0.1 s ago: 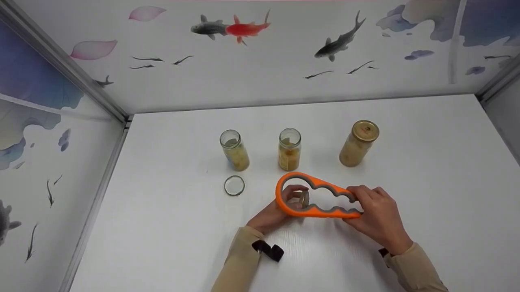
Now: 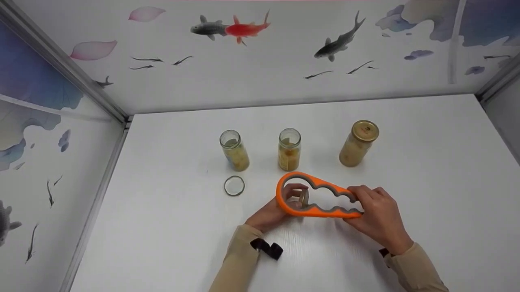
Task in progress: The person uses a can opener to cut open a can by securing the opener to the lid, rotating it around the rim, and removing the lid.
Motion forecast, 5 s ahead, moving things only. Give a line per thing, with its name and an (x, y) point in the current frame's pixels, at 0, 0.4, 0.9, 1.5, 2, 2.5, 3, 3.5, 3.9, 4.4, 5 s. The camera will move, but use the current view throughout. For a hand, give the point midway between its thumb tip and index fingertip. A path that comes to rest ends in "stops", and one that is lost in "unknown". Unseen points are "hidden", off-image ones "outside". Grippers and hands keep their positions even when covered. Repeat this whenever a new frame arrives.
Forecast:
orange jar opener: (318, 198) (321, 199) (321, 199) (321, 199) (323, 199) (325, 200) (339, 198) (363, 199) (377, 199) (385, 200) (390, 202)
right hand: (347, 205) (349, 207) (351, 207) (351, 207) (352, 207) (356, 208) (368, 208) (389, 216) (400, 219) (409, 221) (415, 223)

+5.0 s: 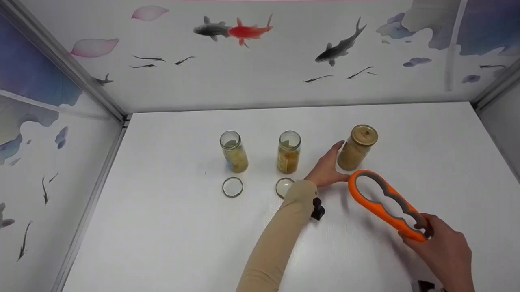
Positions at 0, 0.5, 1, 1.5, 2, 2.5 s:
orange jar opener: (388, 206) (384, 202) (378, 203) (375, 202) (377, 197) (374, 197)
glass jar of pale fruit: (357, 148) (357, 147) (354, 152) (342, 157) (338, 160) (336, 169)
gold metal jar lid: (365, 135) (365, 135) (360, 141) (347, 147) (343, 150) (341, 159)
left hand: (351, 160) (358, 153) (355, 156) (348, 160) (345, 164) (344, 172)
right hand: (412, 227) (408, 224) (400, 224) (401, 221) (405, 216) (404, 215)

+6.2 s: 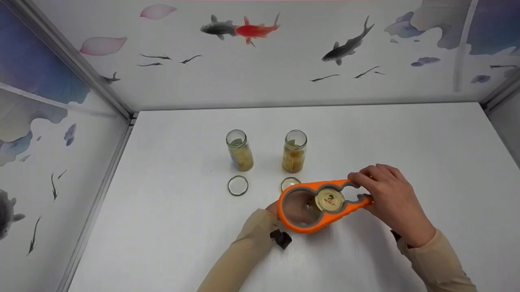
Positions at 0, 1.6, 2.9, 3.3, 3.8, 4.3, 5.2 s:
orange jar opener: (324, 204) (355, 194) (386, 194) (393, 193) (389, 196) (384, 205) (379, 207)
glass jar of pale fruit: hidden (321, 207) (329, 185) (334, 179) (338, 173) (341, 170) (346, 157)
gold metal jar lid: (329, 200) (359, 192) (391, 195) (397, 195) (393, 199) (388, 207) (383, 208)
right hand: (358, 191) (388, 189) (419, 203) (424, 204) (420, 208) (414, 215) (408, 217)

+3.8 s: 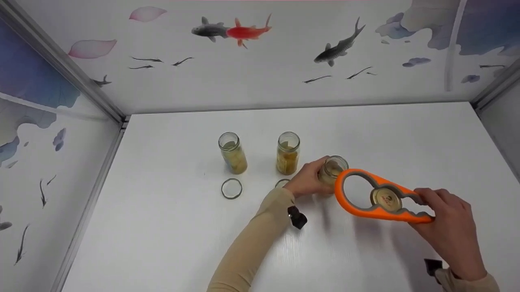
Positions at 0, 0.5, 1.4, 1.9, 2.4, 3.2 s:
orange jar opener: (382, 197) (377, 206) (373, 208) (373, 208) (372, 211) (368, 213)
glass jar of pale fruit: (331, 174) (335, 171) (339, 158) stops
gold metal jar lid: (386, 200) (381, 208) (376, 209) (377, 210) (375, 213) (371, 214)
left hand: (341, 178) (345, 174) (346, 164) (348, 159) (347, 156) (333, 164)
right hand: (413, 208) (407, 216) (401, 218) (402, 219) (400, 222) (395, 224)

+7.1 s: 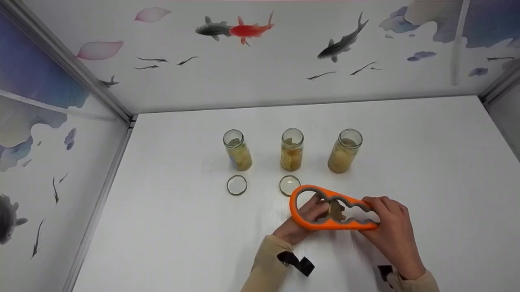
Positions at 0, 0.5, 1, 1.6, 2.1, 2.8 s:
orange jar opener: (334, 210) (345, 210) (356, 212) (367, 216) (371, 217) (372, 218)
gold metal jar lid: hidden hidden (333, 198) (337, 186) (341, 189) hidden
right hand: (362, 214) (372, 217) (383, 221) (397, 226) (401, 227) (401, 228)

